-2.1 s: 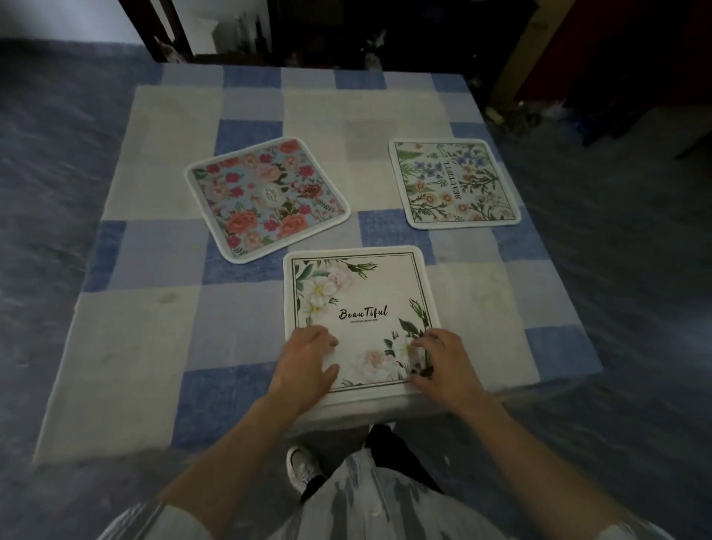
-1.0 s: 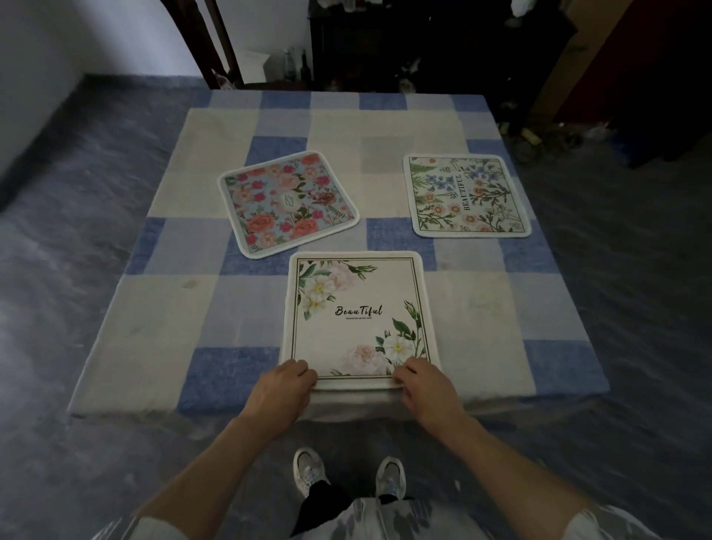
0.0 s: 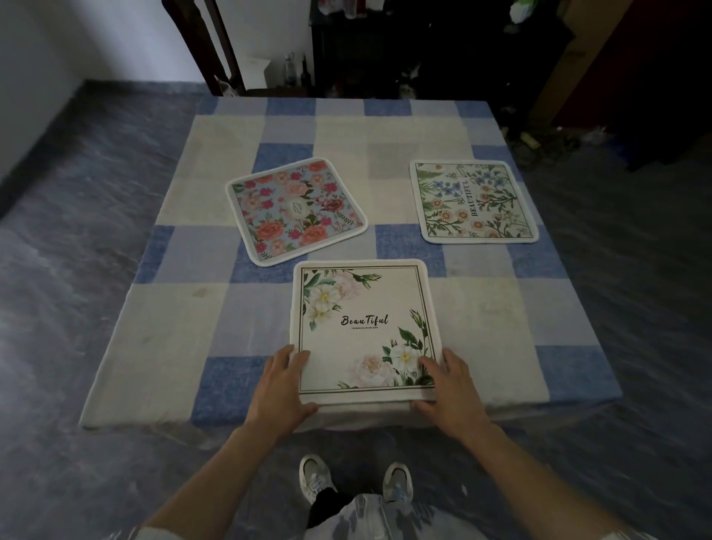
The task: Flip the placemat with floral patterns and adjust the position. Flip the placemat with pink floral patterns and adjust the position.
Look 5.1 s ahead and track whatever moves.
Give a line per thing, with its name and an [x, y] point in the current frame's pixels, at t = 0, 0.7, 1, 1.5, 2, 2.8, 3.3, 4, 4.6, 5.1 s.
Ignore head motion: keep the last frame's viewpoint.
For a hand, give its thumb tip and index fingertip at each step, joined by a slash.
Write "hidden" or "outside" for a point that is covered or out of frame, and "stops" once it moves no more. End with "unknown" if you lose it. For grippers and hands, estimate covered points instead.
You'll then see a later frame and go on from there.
left hand: [322, 406]/[306, 351] [319, 404]/[307, 359] [318, 398]/[306, 357] [278, 331]/[265, 319] [148, 301]/[152, 289] [103, 238]/[107, 231] [80, 198]/[83, 190] [111, 152]/[119, 145] [198, 97]/[206, 94] [219, 64]/[222, 57]
right hand: [411, 403]/[420, 358] [408, 403]/[425, 357] [402, 399]/[425, 357] [369, 342]/[385, 304] [279, 314]/[298, 285] [203, 268]/[225, 247] [124, 244]/[159, 234] [155, 185]/[182, 186] [221, 137]/[243, 147] [219, 102]/[236, 110]

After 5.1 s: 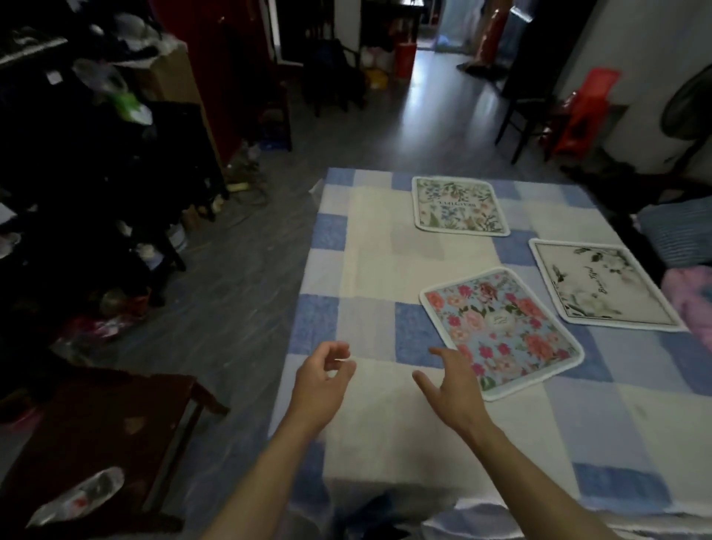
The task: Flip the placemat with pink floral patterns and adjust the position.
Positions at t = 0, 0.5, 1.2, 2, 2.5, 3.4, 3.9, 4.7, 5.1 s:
light blue placemat with pink flowers: [501, 324] [501, 324] [501, 324] [501, 324] [501, 324] [498, 314] [455, 287] [374, 248] [363, 253]
left hand: [351, 364]/[350, 353] [366, 322]/[370, 315] [367, 291]/[374, 286] [418, 289]/[433, 290] [428, 305]/[439, 303] [430, 292]/[437, 291] [402, 255]/[404, 254] [319, 225]/[323, 219] [316, 225]/[319, 228]
right hand: [415, 375]/[430, 351] [423, 357]/[448, 349] [396, 345]/[428, 353] [422, 322]/[448, 333] [429, 336]/[459, 338] [450, 349]/[459, 340] [405, 311]/[409, 306] [325, 256]/[326, 258] [312, 258]/[317, 260]

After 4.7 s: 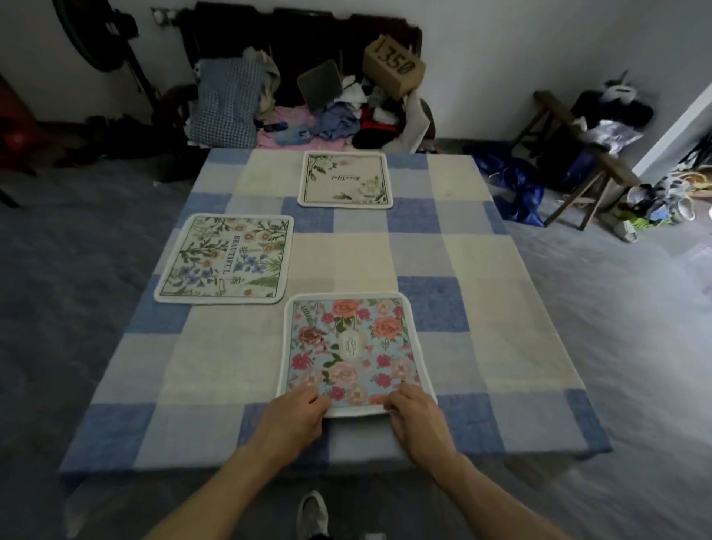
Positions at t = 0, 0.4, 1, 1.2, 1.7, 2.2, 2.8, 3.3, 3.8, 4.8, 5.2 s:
light blue placemat with pink flowers: [350, 346] [355, 364] [356, 368] [355, 368] [352, 369] [355, 371] [355, 368] [355, 370] [357, 369] [366, 359] [367, 361]
left hand: [313, 438]/[314, 427] [319, 443]/[321, 436] [313, 438]/[313, 431] [314, 408]/[309, 405] [299, 348]/[294, 341] [308, 357]/[300, 342] [307, 382]/[295, 367] [316, 335]/[315, 318] [320, 334]/[323, 320] [309, 364]/[306, 362] [318, 383]/[311, 380]
right hand: [390, 412]/[387, 411] [391, 435]/[386, 429] [405, 427]/[413, 405] [407, 424]/[420, 400] [394, 379]/[415, 367] [391, 354]/[415, 345] [367, 335]/[379, 319] [398, 370]/[415, 366] [380, 407]/[407, 421] [414, 351]/[424, 349] [415, 345]/[423, 335]

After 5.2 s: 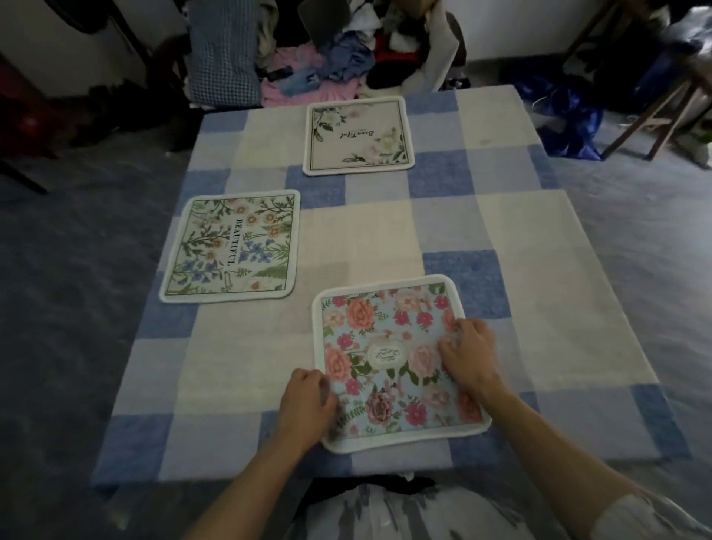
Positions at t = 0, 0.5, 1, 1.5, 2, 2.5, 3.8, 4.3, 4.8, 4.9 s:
light blue placemat with pink flowers: [390, 356] [389, 357] [387, 354] [383, 353] [373, 351] [384, 353] [373, 368] [370, 378] [377, 369] [378, 367]
left hand: [335, 389]/[327, 385] [349, 313]/[347, 300] [373, 301]/[372, 290] [358, 304]/[354, 293] [317, 340]/[310, 333] [330, 378]/[318, 368] [316, 463]/[319, 453] [331, 440]/[327, 442] [309, 333]/[308, 334] [317, 321]/[315, 321]
right hand: [444, 341]/[454, 327] [460, 369]/[476, 367] [424, 405]/[448, 405] [418, 395]/[435, 397] [422, 352]/[444, 344] [427, 349]/[445, 322] [431, 449]/[429, 444] [414, 452]/[425, 439] [416, 316]/[417, 299] [417, 308]/[418, 294]

